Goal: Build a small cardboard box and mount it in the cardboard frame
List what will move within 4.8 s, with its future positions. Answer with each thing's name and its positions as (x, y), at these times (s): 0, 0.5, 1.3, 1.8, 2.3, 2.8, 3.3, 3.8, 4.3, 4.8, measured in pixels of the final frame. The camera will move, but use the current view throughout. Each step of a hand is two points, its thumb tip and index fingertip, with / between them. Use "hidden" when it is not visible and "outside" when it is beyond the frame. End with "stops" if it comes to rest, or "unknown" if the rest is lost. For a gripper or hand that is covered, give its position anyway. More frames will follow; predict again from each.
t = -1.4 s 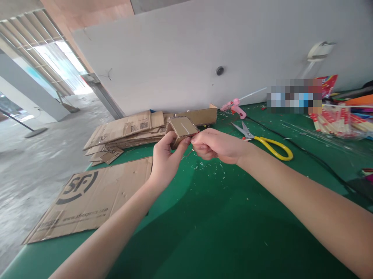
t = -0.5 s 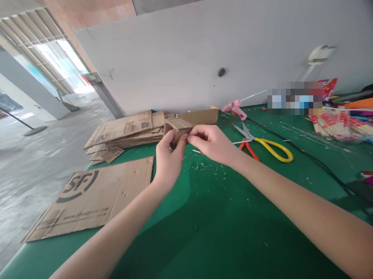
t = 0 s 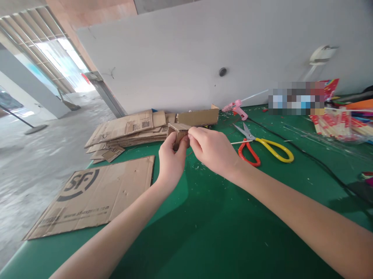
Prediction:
left hand: (187, 138)/(180, 149) (188, 139)/(190, 143) (188, 139)/(191, 137) (189, 139)/(190, 137) (185, 139)/(190, 137) (185, 139)/(190, 135) (185, 139)/(191, 137) (184, 140)/(191, 140) (184, 137)/(188, 135) (185, 140)/(186, 144)
right hand: (192, 136)/(192, 144) (193, 136)/(193, 144) (194, 132)/(194, 141) (193, 134)/(194, 143) (196, 128)/(194, 136) (197, 129)/(194, 138) (197, 129)/(198, 139) (197, 129)/(199, 140) (194, 128)/(197, 139) (193, 133)/(199, 142)

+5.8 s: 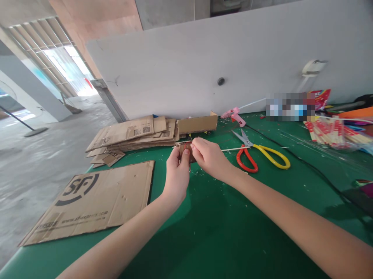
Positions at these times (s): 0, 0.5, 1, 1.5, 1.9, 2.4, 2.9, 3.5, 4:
small cardboard box: (185, 151) (188, 148) (188, 145) (187, 144) (185, 145) (201, 121) (204, 137) (206, 139) (206, 141)
left hand: (189, 150)/(190, 154) (192, 147)/(192, 152) (193, 145)/(196, 145) (192, 145)/(195, 146) (192, 147)/(195, 151) (193, 155)/(205, 130) (201, 157)/(193, 134) (208, 162)/(191, 129) (215, 166)/(190, 140)
right hand: (193, 147)/(197, 154) (195, 145)/(198, 153) (198, 141)/(199, 149) (196, 142)/(198, 149) (195, 143)/(195, 149) (213, 111)/(216, 126) (209, 121)/(204, 130) (210, 123)/(207, 134) (209, 124)/(212, 133)

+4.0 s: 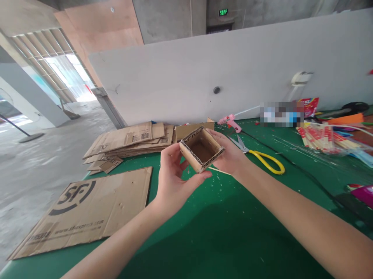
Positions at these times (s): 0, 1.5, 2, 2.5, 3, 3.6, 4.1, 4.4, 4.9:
small cardboard box: (202, 150) (196, 149) (196, 150) (197, 150) (197, 150) (194, 153) (193, 164) (194, 168) (164, 144)
left hand: (210, 174)/(186, 149) (205, 171)/(184, 154) (206, 173)/(184, 154) (206, 172)/(183, 153) (205, 172)/(181, 153) (197, 170)/(183, 148) (192, 178)/(197, 167) (192, 182)/(199, 173) (166, 155)/(168, 152)
right hand: (205, 134)/(207, 141) (200, 133)/(202, 138) (200, 135)/(204, 140) (200, 135)/(203, 139) (199, 134)/(202, 139) (266, 75)/(275, 89) (261, 74)/(264, 83) (207, 137)/(205, 141) (222, 154)/(231, 156)

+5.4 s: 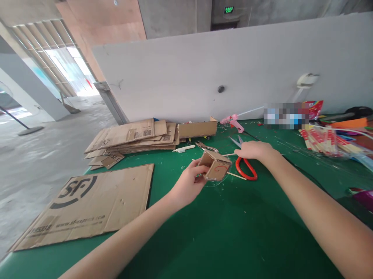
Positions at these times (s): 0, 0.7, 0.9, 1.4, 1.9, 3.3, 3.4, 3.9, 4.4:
small cardboard box: (214, 166) (210, 176) (206, 171) (188, 159) (181, 141) (184, 139) (184, 139) (187, 140) (189, 142)
red and yellow scissors: (248, 157) (253, 156) (254, 155) (260, 140) (262, 120) (228, 154) (230, 151) (242, 154) (248, 156)
thin wooden stick: (227, 155) (227, 155) (236, 152) (237, 141) (240, 168) stops
left hand: (210, 178)/(217, 178) (189, 180)/(198, 181) (185, 176)/(194, 178) (178, 166)/(185, 166) (184, 154)/(186, 151) (182, 148)/(184, 149) (183, 151)/(184, 150) (187, 153)/(186, 145) (190, 155)/(191, 142)
right hand: (234, 152)/(242, 151) (243, 143)/(250, 146) (255, 157)/(256, 152) (260, 141)/(256, 123) (259, 124)/(255, 120) (215, 139)/(215, 152) (215, 140)/(219, 152) (219, 147)/(238, 159) (220, 147)/(241, 160)

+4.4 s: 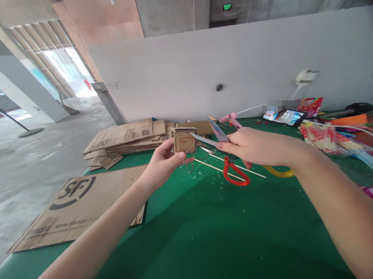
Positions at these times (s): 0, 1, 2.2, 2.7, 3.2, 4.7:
small cardboard box: (185, 140) (181, 142) (175, 126) (174, 133) (173, 128) (179, 149)
red and yellow scissors: (236, 153) (232, 156) (254, 176) (231, 157) (233, 162) (255, 153)
left hand: (185, 153)/(186, 141) (190, 155)/(185, 143) (178, 143)/(178, 138) (179, 146)/(183, 141) (177, 141)/(179, 134) (180, 156)/(182, 145)
right hand: (215, 146)/(237, 158) (213, 147)/(232, 159) (209, 145)/(221, 171) (212, 147)/(224, 160) (206, 143)/(218, 159) (229, 147)/(235, 150)

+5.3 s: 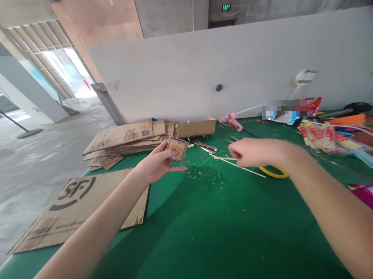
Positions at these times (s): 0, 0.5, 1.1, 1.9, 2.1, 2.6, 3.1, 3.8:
small cardboard box: (177, 149) (177, 141) (170, 143) (180, 146) (181, 147) (182, 149) (175, 145) (174, 146)
thin wooden stick: (228, 159) (204, 142) (197, 138) (197, 145) (198, 144) (196, 145) (194, 147) (193, 147)
left hand: (178, 153)/(180, 143) (172, 140)/(184, 141) (161, 136)/(176, 139) (183, 145)/(181, 143) (186, 147)/(177, 140) (190, 154)/(172, 127) (171, 142)/(171, 130) (173, 147)/(170, 134)
right hand: (245, 162)/(243, 164) (193, 141)/(191, 134) (206, 141)/(198, 138) (203, 148)/(197, 145) (200, 146)/(193, 146) (199, 148)/(190, 147) (189, 147)/(189, 155) (190, 148)/(188, 158)

